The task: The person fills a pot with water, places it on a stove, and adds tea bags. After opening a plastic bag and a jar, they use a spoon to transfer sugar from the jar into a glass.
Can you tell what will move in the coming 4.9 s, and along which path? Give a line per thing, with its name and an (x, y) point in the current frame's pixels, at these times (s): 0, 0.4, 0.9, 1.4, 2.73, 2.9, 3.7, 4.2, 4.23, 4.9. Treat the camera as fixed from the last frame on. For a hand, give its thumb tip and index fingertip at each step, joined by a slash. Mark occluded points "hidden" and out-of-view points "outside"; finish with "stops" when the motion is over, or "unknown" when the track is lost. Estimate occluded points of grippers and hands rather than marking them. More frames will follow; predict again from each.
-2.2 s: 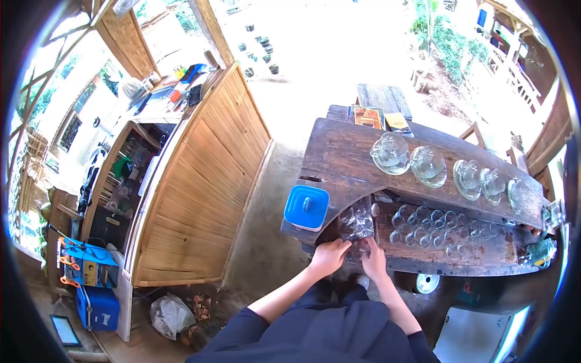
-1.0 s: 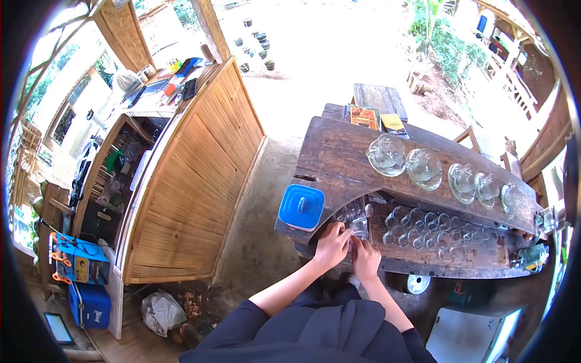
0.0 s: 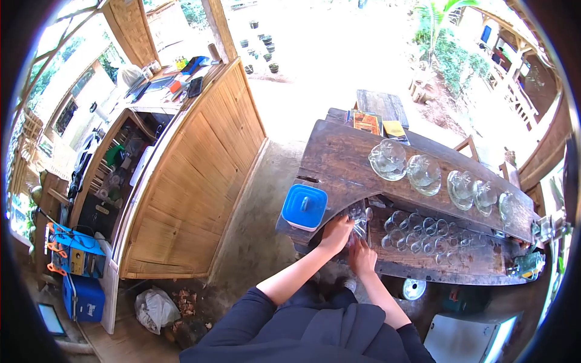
left hand: (347, 229)/(349, 226) (349, 237)/(350, 228) (346, 239)/(346, 228) (343, 230)/(346, 214) (341, 230)/(345, 222) (341, 232)/(344, 226) (340, 236)/(342, 228) (337, 241)/(336, 233) stops
right hand: (352, 245)/(354, 235) (349, 239)/(351, 238) (352, 231)/(355, 230) (355, 236)/(358, 233) (346, 234)/(350, 235) (344, 231)/(348, 232) (345, 240)/(347, 233) (343, 247)/(344, 236) (343, 248)/(344, 237) (346, 244)/(347, 237)

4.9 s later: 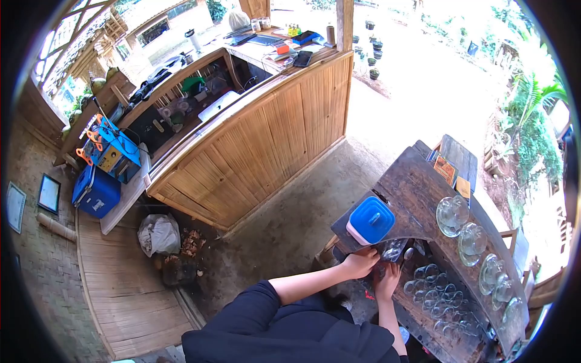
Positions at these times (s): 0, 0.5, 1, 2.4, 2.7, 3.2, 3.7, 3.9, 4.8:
left hand: (371, 267)/(374, 259) (370, 266)/(373, 261) (375, 265)/(382, 255) (406, 321)/(411, 319) outside outside outside outside unknown
right hand: (378, 271)/(383, 265) (376, 271)/(382, 266) (382, 271)/(384, 263) (412, 323)/(417, 319) outside outside outside outside unknown

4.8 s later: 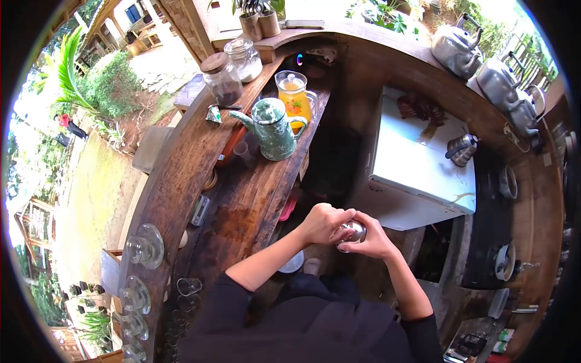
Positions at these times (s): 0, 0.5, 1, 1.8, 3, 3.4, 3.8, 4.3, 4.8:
small steel hand grinder: (351, 232) (355, 224) (356, 223) (335, 216) (325, 260) (332, 279) (338, 283) (320, 278) (318, 244)
left hand: (351, 230)/(350, 214) (359, 209)/(356, 205) (358, 208)/(352, 208) (329, 199)/(320, 202) (336, 289)/(310, 275) (330, 302)/(317, 289) (357, 304)/(333, 297) (330, 301)/(307, 289) (332, 259)/(306, 241)
right hand: (342, 249)/(344, 221) (347, 239)/(354, 211) (349, 235)/(355, 213) (325, 227)/(333, 210) (335, 247)/(338, 259) (342, 271)/(347, 277) (339, 275)/(343, 284) (327, 266)/(333, 274) (325, 227)/(327, 238)

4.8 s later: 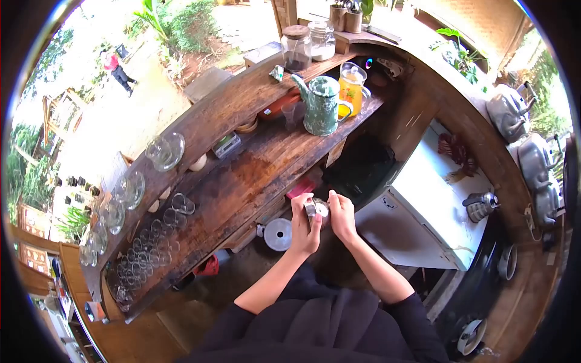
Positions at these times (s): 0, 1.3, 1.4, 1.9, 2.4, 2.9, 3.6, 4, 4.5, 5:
small steel hand grinder: (317, 211) (290, 181) (282, 182) (248, 186) (230, 174) (217, 167) (196, 136) (197, 115) (196, 118) (203, 114)
left hand: (324, 218)/(309, 194) (283, 173)/(279, 161) (276, 173)/(272, 163) (232, 180)/(227, 170) (208, 169)/(213, 163) (199, 165)/(204, 155) (176, 138)/(195, 126) (186, 126)/(205, 123) (184, 130)/(194, 126) (309, 121)/(318, 123)
right hand: (330, 193)/(327, 206) (304, 161)/(302, 171) (293, 163)/(290, 173) (247, 160)/(252, 173) (228, 150)/(233, 160) (212, 140)/(220, 149) (178, 115)/(189, 116) (188, 102)/(197, 99) (188, 112)/(193, 102) (317, 120)/(325, 110)

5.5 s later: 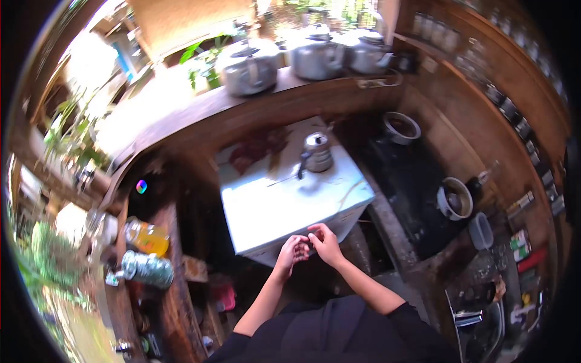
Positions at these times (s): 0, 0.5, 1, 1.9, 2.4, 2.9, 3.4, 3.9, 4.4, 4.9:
clear glass mug: hidden hidden (529, 40) (522, 33) (518, 28) (492, 23) (427, 58) (361, 123) (295, 191) (274, 186)
left hand: (298, 237)/(305, 240) (391, 175)/(395, 179) (491, 61)/(492, 65) (511, 49)/(512, 35) (510, 49)/(510, 33) outside/(488, 10) (429, 57)/(424, 66) (366, 151)/(340, 127) (304, 208)/(290, 190) (279, 198)/(266, 182)
right hand: (310, 234)/(310, 229) (421, 174)/(419, 173) (509, 69)/(509, 70) unknown

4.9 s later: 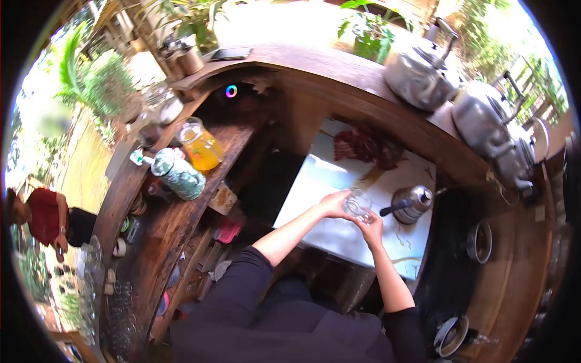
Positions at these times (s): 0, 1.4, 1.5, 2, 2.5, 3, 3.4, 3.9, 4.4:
clip-top glass sugar jar: (164, 105) (164, 105) (164, 105) (164, 105) (163, 102) (154, 101) (137, 79) (265, 104) (322, 173)
left hand: (353, 221)/(354, 194) (140, 113)/(131, 101) (140, 116)/(132, 102) (131, 124)/(124, 110) (153, 85)/(151, 93) (152, 81)/(150, 90) (127, 59)/(130, 64) (265, 72)/(262, 76) (337, 157)/(325, 150)
right hand: (352, 219)/(360, 211) (141, 129)/(147, 109) (139, 130)/(146, 105) (134, 139)/(139, 115) (150, 106)/(165, 80) (143, 105)/(150, 80) (130, 95)/(141, 58) (248, 112)/(273, 85) (306, 169)/(338, 167)

